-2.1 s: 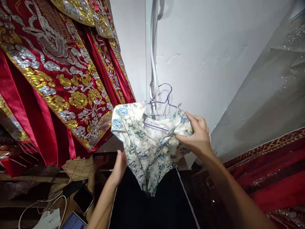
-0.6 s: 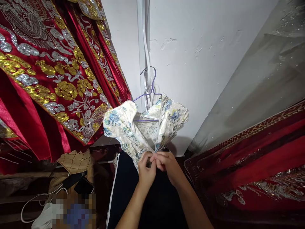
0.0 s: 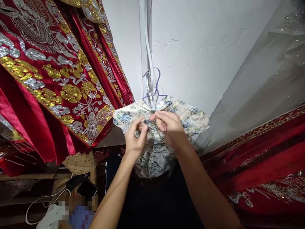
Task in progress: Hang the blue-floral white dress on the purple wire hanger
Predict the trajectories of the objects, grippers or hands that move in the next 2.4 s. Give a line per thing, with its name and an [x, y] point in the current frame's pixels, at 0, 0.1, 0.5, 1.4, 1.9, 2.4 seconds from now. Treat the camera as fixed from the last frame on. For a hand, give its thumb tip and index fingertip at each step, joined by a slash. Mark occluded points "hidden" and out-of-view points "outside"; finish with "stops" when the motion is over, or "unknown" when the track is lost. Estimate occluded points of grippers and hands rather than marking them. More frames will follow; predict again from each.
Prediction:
blue-floral white dress: [156, 135] [157, 134] [142, 130] [160, 168] [152, 147] [149, 141]
left hand: [147, 129]/[147, 120] [152, 115]/[152, 109] [100, 111]/[107, 111] [156, 148]/[158, 140] [143, 150]/[131, 152] [125, 133]/[125, 136]
right hand: [156, 112]/[151, 119] [156, 111]/[152, 119] [154, 136]/[153, 144] [161, 134]/[153, 148] [162, 117]/[160, 111] [172, 116]/[170, 119]

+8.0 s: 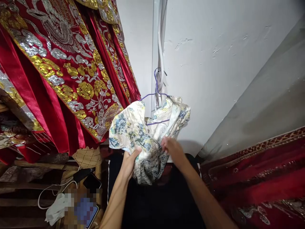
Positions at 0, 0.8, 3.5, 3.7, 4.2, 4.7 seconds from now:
blue-floral white dress: [148, 140] [153, 136] [169, 178] [179, 165] [157, 147] [151, 143]
purple wire hanger: [156, 106] [156, 106] [156, 106] [156, 106] [156, 106] [166, 105]
left hand: [140, 149]/[135, 142] [156, 163]/[157, 162] [155, 140]/[157, 156] [158, 161]/[156, 165] [137, 144]/[131, 149] [130, 120]/[134, 121]
right hand: [164, 138]/[163, 150] [154, 160]/[154, 170] [165, 135]/[162, 137] [171, 143]/[170, 146] [176, 117]/[169, 111] [179, 119]/[176, 124]

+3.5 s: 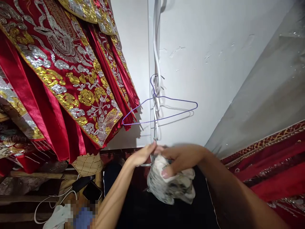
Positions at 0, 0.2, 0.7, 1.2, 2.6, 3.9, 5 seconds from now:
blue-floral white dress: [171, 181] [180, 167] [157, 150] [151, 146] [162, 145] [155, 148] [150, 144]
left hand: [155, 143]/[158, 159] [159, 164]/[157, 168] [137, 148]/[132, 153] [130, 124]/[133, 125] [130, 109]/[127, 112] [125, 129]/[132, 127] [142, 166]/[132, 159]
right hand: [165, 137]/[161, 140] [170, 145]/[170, 148] [175, 119]/[167, 114] [177, 121]/[174, 126] [221, 106]/[192, 114] [191, 130]/[197, 110] [162, 159]/[164, 171]

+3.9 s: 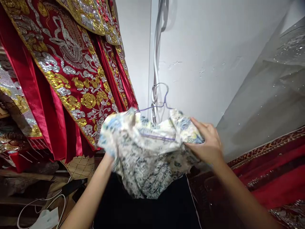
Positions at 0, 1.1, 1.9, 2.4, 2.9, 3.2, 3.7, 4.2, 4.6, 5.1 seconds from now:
blue-floral white dress: [150, 153] [146, 148] [155, 144] [160, 146] [155, 147] [159, 167] [169, 190] [173, 170] [151, 158] [152, 153]
purple wire hanger: [157, 118] [158, 113] [158, 113] [158, 113] [158, 113] [158, 113] [158, 113] [158, 113] [158, 113] [168, 116]
left hand: [122, 132]/[130, 131] [136, 170]/[127, 163] [157, 174]/[158, 178] [160, 120]/[162, 121] unknown
right hand: [185, 138]/[191, 118] [156, 164]/[158, 176] [168, 119]/[165, 123] [162, 129]/[160, 134] [162, 165]/[163, 176] [167, 156]/[161, 166] [166, 183]/[162, 183] [175, 153]/[177, 154] [170, 130]/[162, 121] [185, 135]/[176, 130]

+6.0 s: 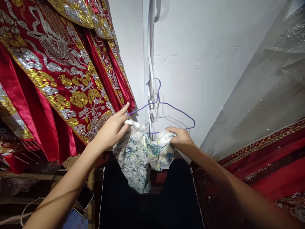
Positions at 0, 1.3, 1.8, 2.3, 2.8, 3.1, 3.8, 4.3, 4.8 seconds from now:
blue-floral white dress: [141, 153] [165, 170] [113, 182] [146, 142] [140, 142] [139, 139] [154, 141] [149, 141] [151, 143]
purple wire hanger: [159, 116] [147, 134] [122, 141] [152, 111] [149, 112] stops
left hand: [129, 124]/[129, 127] [152, 121]/[150, 126] [139, 118]/[145, 115] unknown
right hand: [170, 138]/[162, 134] [163, 137]/[162, 146] [147, 142]/[144, 124] [177, 123]/[176, 103] [151, 158]/[154, 166] [151, 167]/[155, 173] [157, 118]/[153, 125] [151, 125]/[151, 131] [155, 160]/[157, 170]

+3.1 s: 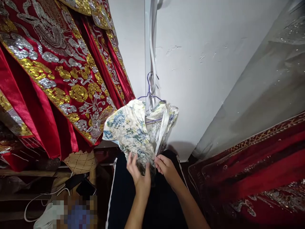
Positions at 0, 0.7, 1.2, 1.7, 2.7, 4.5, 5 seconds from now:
blue-floral white dress: [141, 135] [156, 136] [152, 136] [152, 139] [150, 154] [151, 143] [159, 138]
left hand: [146, 164]/[136, 155] [163, 168]/[164, 171] [143, 106]/[143, 107] [124, 143]/[125, 144] [135, 159]/[133, 162] [132, 110]/[135, 106] [126, 108]/[127, 109]
right hand: [153, 162]/[157, 168] [160, 113]/[156, 121] [153, 120]/[153, 127] [157, 155]/[159, 165] [162, 123]/[160, 117] [174, 121]/[173, 108] unknown

